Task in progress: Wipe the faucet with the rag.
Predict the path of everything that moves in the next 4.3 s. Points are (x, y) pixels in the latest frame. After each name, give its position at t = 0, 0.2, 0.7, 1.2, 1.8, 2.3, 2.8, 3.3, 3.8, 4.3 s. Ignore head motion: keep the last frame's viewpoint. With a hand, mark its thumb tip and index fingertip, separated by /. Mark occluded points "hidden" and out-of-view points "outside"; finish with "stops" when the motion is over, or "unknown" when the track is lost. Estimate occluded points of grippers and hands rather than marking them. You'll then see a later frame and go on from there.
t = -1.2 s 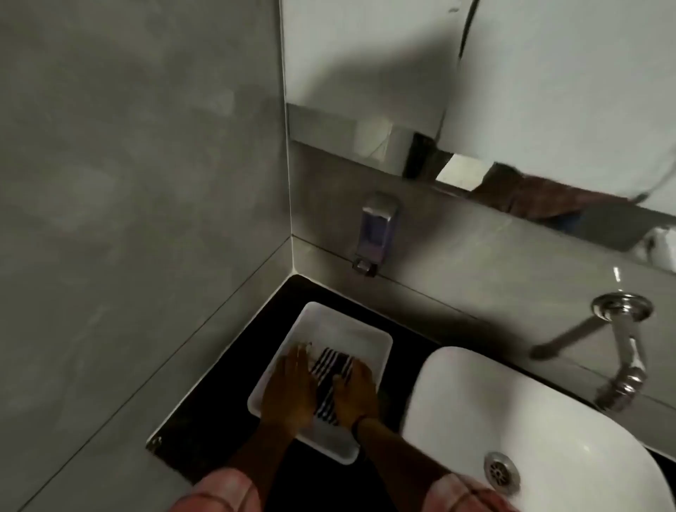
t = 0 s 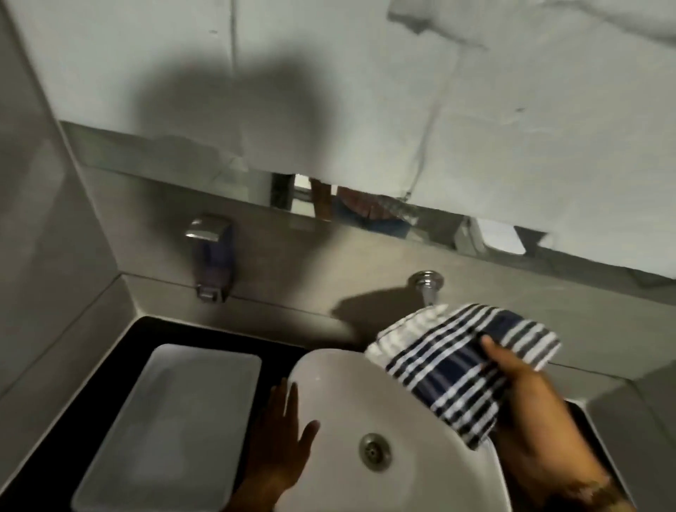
navy and white checked rag: (463, 361) (519, 317) (431, 290) (440, 284) (439, 285) (420, 290) (401, 295) (437, 311) (426, 312) (418, 309)
left hand: (313, 418)/(280, 384) (319, 423)/(285, 386) (323, 419)/(292, 382) (325, 410)/(288, 384) (323, 410)/(288, 381) unknown
right hand: (473, 342)/(452, 333) (526, 296)/(518, 291) (411, 309)/(423, 283) (420, 282)/(424, 284) (415, 300)/(423, 288) unknown

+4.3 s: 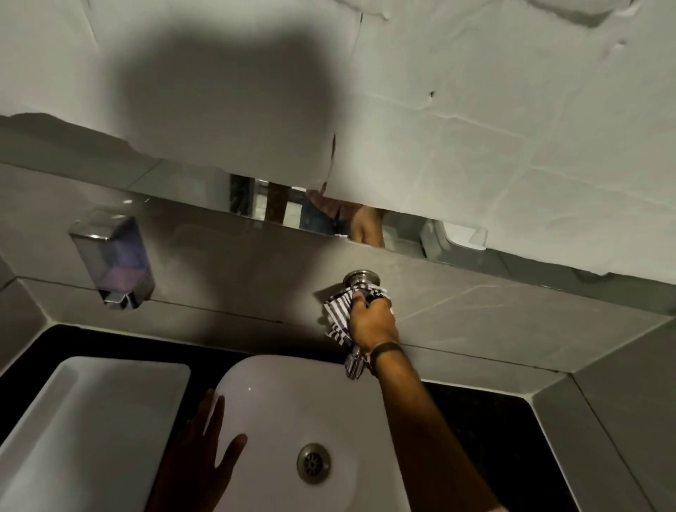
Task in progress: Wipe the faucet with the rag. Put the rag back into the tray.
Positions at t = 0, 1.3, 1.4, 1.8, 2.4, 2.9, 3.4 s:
navy and white checked rag: (353, 311) (351, 328) (355, 339) (349, 320) (346, 377) (272, 493) (130, 461)
left hand: (242, 434)/(214, 393) (239, 439)/(216, 398) (239, 438)/(216, 398) (237, 435)/(218, 397) (236, 438)/(221, 400) (250, 449)/(253, 453) (87, 451)/(88, 440)
right hand: (359, 291)/(362, 303) (366, 304)/(353, 315) (368, 332)/(359, 330) (361, 298)/(358, 310) (359, 371)/(350, 362) (327, 423)/(264, 431) (179, 437)/(195, 413)

